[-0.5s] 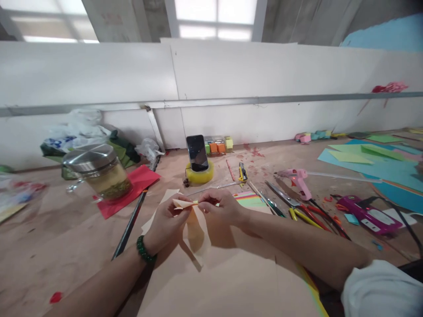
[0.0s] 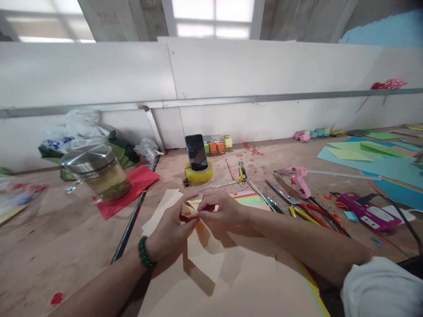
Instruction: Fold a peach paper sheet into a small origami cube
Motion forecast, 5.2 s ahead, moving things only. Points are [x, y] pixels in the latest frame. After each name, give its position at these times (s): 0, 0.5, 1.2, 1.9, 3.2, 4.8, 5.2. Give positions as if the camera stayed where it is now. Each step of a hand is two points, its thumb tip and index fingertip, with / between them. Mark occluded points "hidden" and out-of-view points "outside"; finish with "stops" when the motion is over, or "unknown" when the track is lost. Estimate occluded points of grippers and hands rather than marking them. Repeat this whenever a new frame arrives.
folded peach paper: [200, 225] [205, 237] [202, 228] [206, 234] [197, 224] [205, 233] [206, 233]
left hand: [199, 217]/[198, 195] [199, 224]/[201, 189] [193, 209]/[201, 207] [196, 219]/[201, 199] [194, 208]/[197, 206] [193, 222]/[203, 229] [193, 226]/[202, 229]
right hand: [197, 212]/[200, 218] [193, 219]/[200, 223] [204, 209]/[208, 215] [208, 221]/[204, 221] [205, 200]/[198, 202] [198, 224]/[202, 222] [200, 218]/[204, 219]

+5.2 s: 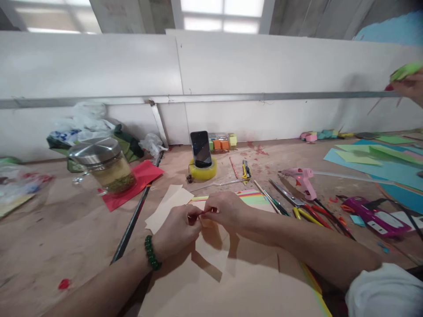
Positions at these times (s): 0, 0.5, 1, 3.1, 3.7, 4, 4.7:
folded peach paper: [209, 230] [208, 228] [206, 232] [201, 222] [200, 224] [199, 202] [199, 191]
left hand: [196, 222]/[204, 225] [200, 215]/[202, 210] unknown
right hand: [203, 215]/[207, 215] [204, 209]/[206, 213] [207, 206]/[206, 209] [207, 209]/[202, 206] [206, 204]/[201, 207] [206, 199]/[207, 197] [202, 204]/[207, 212]

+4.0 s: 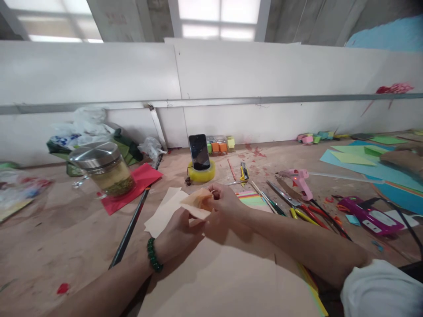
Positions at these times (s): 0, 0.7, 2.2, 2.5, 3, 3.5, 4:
folded peach paper: [198, 204] [198, 193] [200, 207] [200, 212] [200, 209] [202, 212] [201, 213]
left hand: [211, 222]/[212, 208] [197, 210]/[201, 206] [190, 211]/[197, 216] [193, 214]/[203, 217] [193, 205]/[198, 212] [192, 206]/[201, 205] [190, 207]/[192, 205]
right hand: [204, 201]/[206, 199] [200, 206]/[205, 213] [207, 196]/[206, 197] [204, 208]/[200, 204] [204, 203]/[209, 204] [210, 204]/[204, 207] [210, 204]/[205, 211]

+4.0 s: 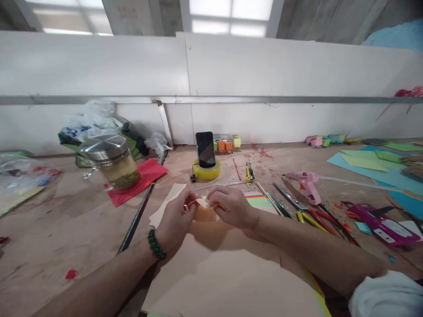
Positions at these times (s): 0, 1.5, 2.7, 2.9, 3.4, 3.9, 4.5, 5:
left hand: [195, 204]/[197, 202] [195, 205]/[198, 217] [194, 205]/[197, 218] [194, 205]/[198, 216] [194, 206]/[204, 204] [197, 208]/[203, 211] [197, 207]/[199, 216] [197, 208]/[200, 217]
right hand: [215, 202]/[210, 209] [206, 202]/[202, 207] [208, 203]/[204, 205] [208, 201]/[203, 206] [207, 200]/[203, 207] [208, 202]/[204, 207] [206, 204]/[204, 207] [206, 205]/[205, 210]

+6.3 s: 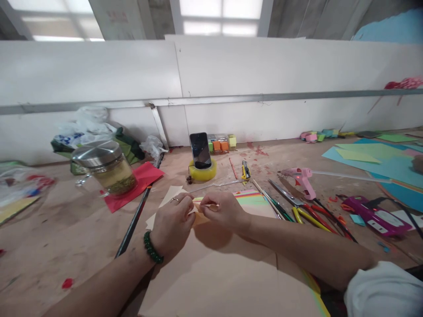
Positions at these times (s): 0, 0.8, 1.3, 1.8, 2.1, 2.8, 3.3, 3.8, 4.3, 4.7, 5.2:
left hand: [186, 211]/[190, 214] [191, 215]/[202, 209] [202, 212]/[200, 223] [194, 205]/[193, 211] [197, 213]/[195, 219] [195, 211]/[199, 191] [192, 213]/[201, 194] [202, 210]/[203, 218] [200, 204]/[197, 205] [190, 205]/[190, 203] [182, 208]/[187, 209]
right hand: [202, 207]/[201, 210] [203, 211]/[196, 207] [204, 210]/[196, 195] [197, 210]/[195, 194] [199, 209]/[201, 207] [206, 205]/[204, 209] [206, 210]/[198, 213] [207, 189]/[206, 185] [208, 189]/[210, 181] [200, 202]/[205, 208] [200, 197]/[204, 209]

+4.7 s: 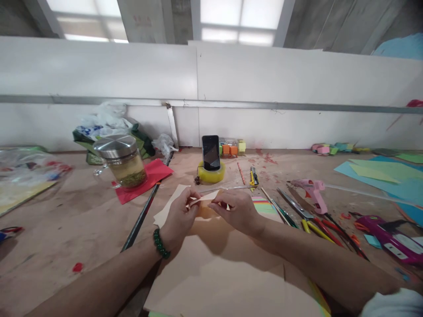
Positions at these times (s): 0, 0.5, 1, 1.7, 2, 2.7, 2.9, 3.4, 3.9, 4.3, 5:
folded peach paper: [207, 205] [206, 207] [209, 206] [209, 211] [209, 215] [211, 213] [210, 211] [210, 215] stops
left hand: [198, 205]/[199, 202] [191, 207]/[196, 208] [200, 203]/[199, 204] [203, 205]/[202, 207] [200, 209]/[204, 211] [200, 210]/[203, 213] [199, 209]/[201, 215] [199, 213]/[205, 212] [198, 212]/[208, 208] [200, 214]/[210, 214] [201, 215]/[209, 209]
right hand: [210, 203]/[213, 209] [212, 197]/[213, 210] [218, 194]/[223, 195] [220, 203]/[213, 204] [220, 206]/[210, 204] [220, 207]/[214, 200] [217, 207]/[213, 204] [216, 210]/[209, 212] [212, 214]/[204, 200] [210, 218]/[204, 200] [214, 214]/[204, 200]

